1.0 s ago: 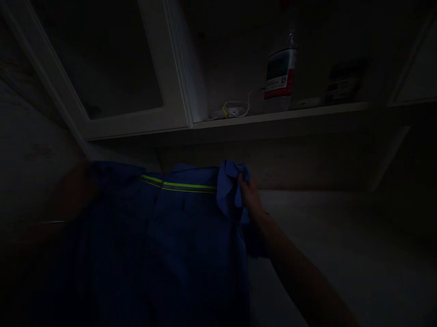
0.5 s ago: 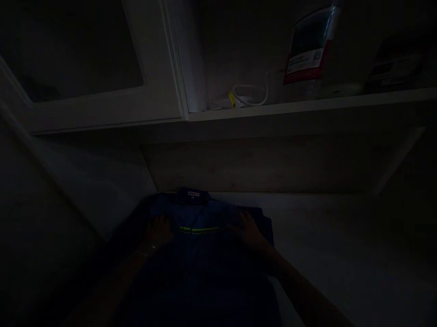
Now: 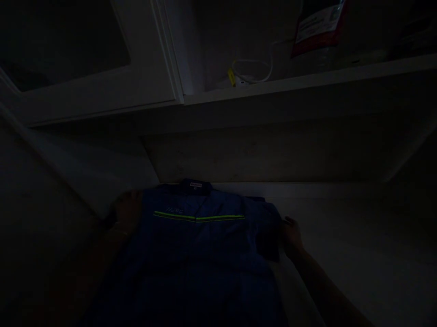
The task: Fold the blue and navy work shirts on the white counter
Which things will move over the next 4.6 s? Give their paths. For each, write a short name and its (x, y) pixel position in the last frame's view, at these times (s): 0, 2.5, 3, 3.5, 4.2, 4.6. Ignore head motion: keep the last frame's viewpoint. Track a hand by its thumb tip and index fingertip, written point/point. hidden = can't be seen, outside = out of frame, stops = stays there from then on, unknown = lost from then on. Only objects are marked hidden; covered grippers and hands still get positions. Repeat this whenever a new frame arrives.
blue work shirt with yellow stripe: (191, 268) outside (164, 304) (181, 264) stops
navy work shirt with yellow stripe: (268, 245) (268, 245) (268, 245) (268, 245) (264, 236) (264, 236)
right hand: (280, 220)/(281, 211) outside (257, 272)/(260, 289) unknown

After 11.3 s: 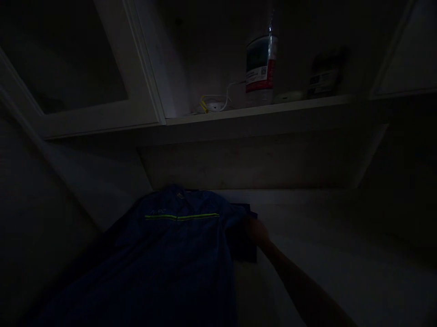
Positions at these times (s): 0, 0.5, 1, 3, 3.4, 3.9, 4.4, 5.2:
blue work shirt with yellow stripe: (167, 272) (243, 318) outside hidden (269, 317) (277, 318) (274, 315) (270, 311)
right hand: (245, 221)/(243, 225) (318, 198)/(314, 194) (338, 305)/(326, 281) outside/(323, 326) outside/(323, 326) (354, 309)/(348, 304) unknown

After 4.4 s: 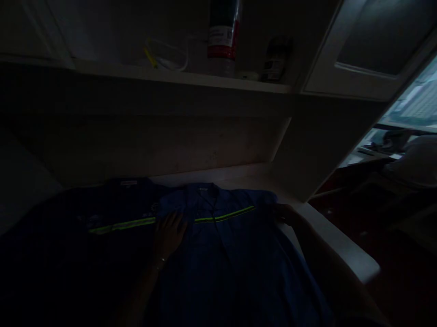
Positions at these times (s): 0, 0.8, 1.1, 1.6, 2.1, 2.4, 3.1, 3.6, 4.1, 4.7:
blue work shirt with yellow stripe: (229, 263) (228, 263) (226, 263) (228, 263) (216, 255) (213, 258) (214, 263) (223, 270) (223, 274) (226, 269)
left hand: (185, 224)/(183, 215) (186, 223)/(184, 215) (185, 223)/(184, 215) (205, 228)/(205, 226) (248, 223)/(247, 218) (250, 229)/(245, 223) (240, 239)/(240, 231) (189, 220)/(183, 211) (175, 226)/(166, 218) (203, 237)/(197, 222)

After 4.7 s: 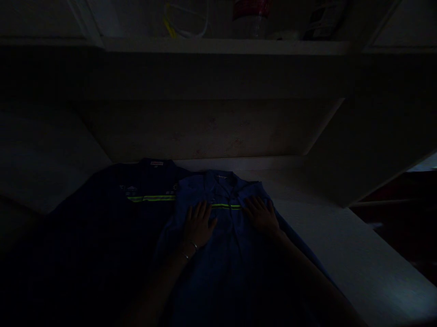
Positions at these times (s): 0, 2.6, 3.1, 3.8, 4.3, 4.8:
blue work shirt with yellow stripe: (236, 254) hidden hidden (229, 225) (257, 219) (273, 209)

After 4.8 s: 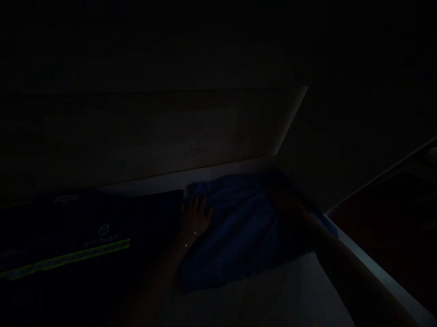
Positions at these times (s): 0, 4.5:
blue work shirt with yellow stripe: (246, 229) (289, 229)
navy work shirt with yellow stripe: (72, 286) (180, 295)
left hand: (213, 207)/(207, 196) outside
right hand: (277, 202)/(268, 194) (231, 230)/(228, 217)

